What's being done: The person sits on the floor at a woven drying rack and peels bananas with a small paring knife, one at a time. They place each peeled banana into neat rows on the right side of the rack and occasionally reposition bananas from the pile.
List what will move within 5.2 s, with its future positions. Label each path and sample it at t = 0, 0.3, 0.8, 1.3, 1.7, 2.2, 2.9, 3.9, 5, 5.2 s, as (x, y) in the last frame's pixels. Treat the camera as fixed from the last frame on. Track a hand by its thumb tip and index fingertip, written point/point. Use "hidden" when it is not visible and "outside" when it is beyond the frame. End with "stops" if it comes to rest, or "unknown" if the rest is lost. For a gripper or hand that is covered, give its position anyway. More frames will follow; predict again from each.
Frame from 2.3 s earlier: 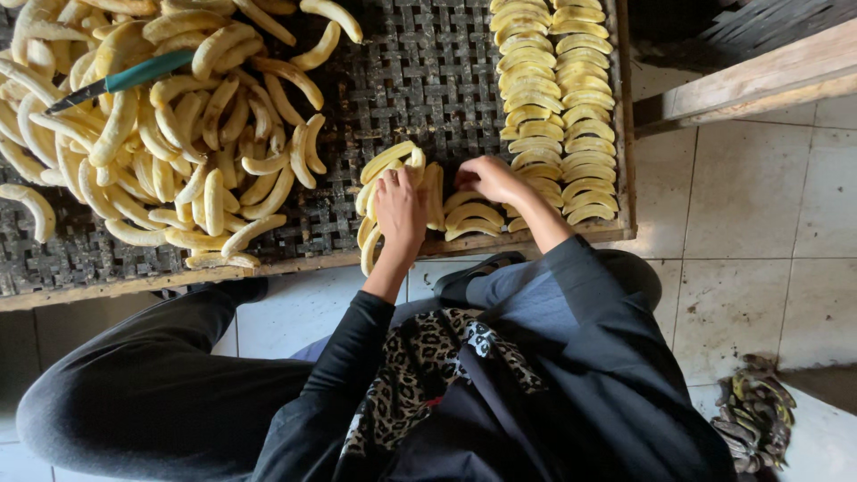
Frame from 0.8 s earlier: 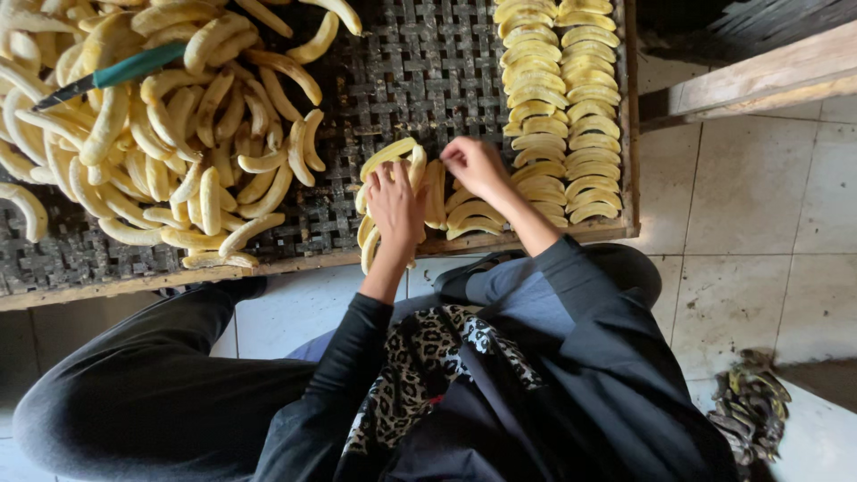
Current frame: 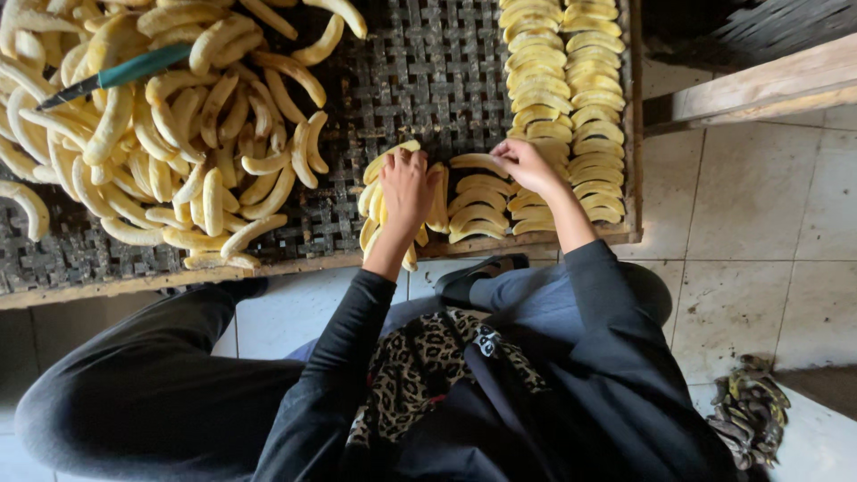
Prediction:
long yellow banana slice: hidden hidden hidden hidden (437, 201) (459, 165) (479, 154) (477, 158) (490, 154) (493, 153)
curved yellow banana slice: hidden hidden (428, 177) (407, 186) (380, 185) (395, 186) (416, 169) (412, 176) (390, 183) (428, 159)
slender arched banana slice: hidden hidden hidden hidden hidden hidden hidden hidden (410, 143) (376, 132)
left hand: (441, 172)/(425, 154) (441, 193)/(429, 164) (441, 181)/(424, 166) (389, 168)/(386, 155) (366, 166)/(373, 157) (384, 167)/(392, 162) (454, 197)/(443, 182) (426, 181)/(417, 168) (377, 169)/(381, 153) (422, 172)/(414, 153)
right hand: (491, 156)/(489, 154) (487, 161)/(482, 156) (436, 200)/(437, 184) (453, 187)/(449, 166) (430, 192)/(433, 164) (470, 149)/(471, 147) (512, 148)/(512, 142) (490, 189)/(496, 184) (450, 163)/(442, 145) (427, 169)/(421, 154)

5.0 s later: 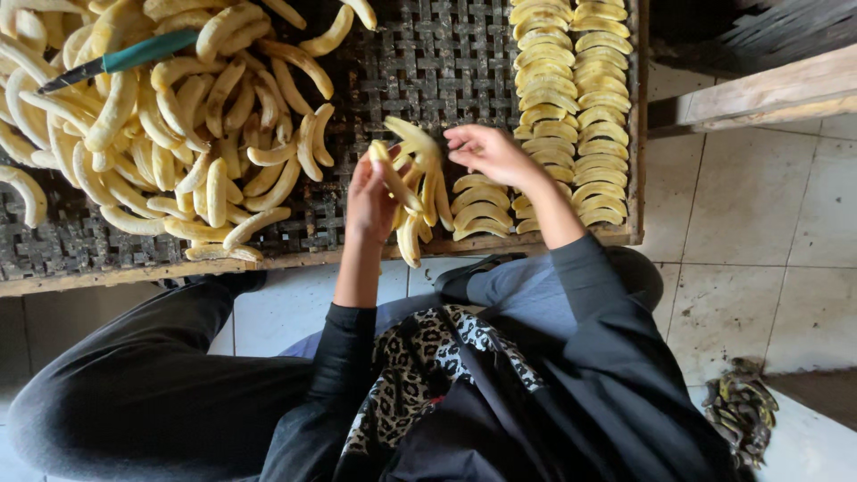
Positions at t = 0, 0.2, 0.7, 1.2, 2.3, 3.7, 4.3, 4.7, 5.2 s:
curved yellow banana slice: (392, 178) (431, 156) (360, 169) (413, 170) (446, 202) (483, 142) stops
short yellow banana slice: hidden hidden hidden hidden hidden (397, 155) (470, 119) (475, 130) (475, 130)
yellow banana slice: hidden hidden hidden hidden hidden hidden hidden (396, 163) (465, 110)
slender arched banana slice: (414, 138) (381, 126) stops
left hand: (379, 164)/(384, 147) (425, 168)/(417, 149) (346, 154)/(335, 142) (426, 175)/(418, 172) (450, 206)/(446, 195) (387, 158)/(377, 141) (410, 191)/(392, 174) (400, 173)/(395, 167) (411, 164)/(386, 149)
right hand: (452, 160)/(445, 141) (430, 165)/(424, 150) (491, 160)/(493, 154) (503, 155)/(497, 148) (509, 145)/(497, 130) (403, 175)/(404, 161) (464, 111)/(460, 113) (461, 117)/(456, 112) (471, 102)/(467, 96)

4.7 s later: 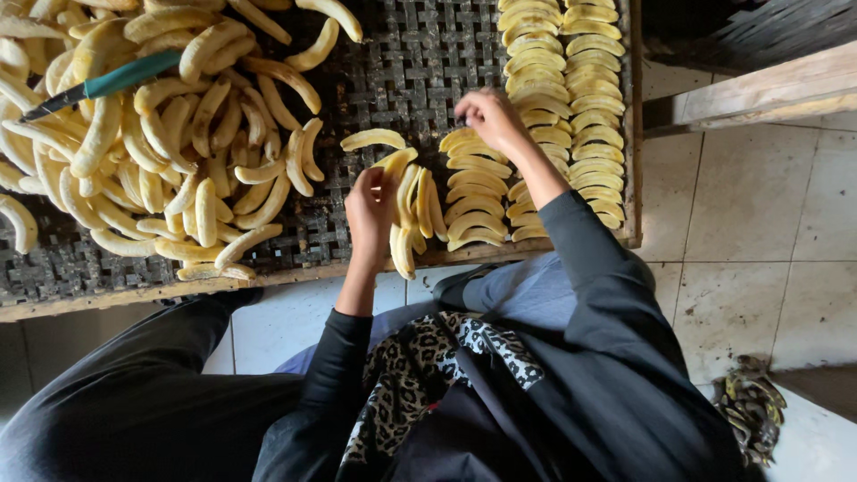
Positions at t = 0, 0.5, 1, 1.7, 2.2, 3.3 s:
yellow banana slice: (388, 174) (457, 118) (467, 123) stops
flat yellow banana slice: (396, 159) (400, 157) (400, 157) (432, 108) (471, 111) (457, 117)
slender arched banana slice: (374, 137) (374, 137) (373, 135) (380, 140) (376, 136) (367, 154)
left hand: (395, 180)/(390, 175) (406, 170)/(380, 156) (404, 167)/(372, 145) (388, 135)/(368, 117) (378, 139)/(364, 132) (372, 173)/(357, 169)
right hand: (455, 121)/(450, 117) (464, 106)/(460, 100) (460, 111)/(452, 104) (436, 113)/(436, 113) (471, 106)/(466, 100) (442, 94)/(437, 88)

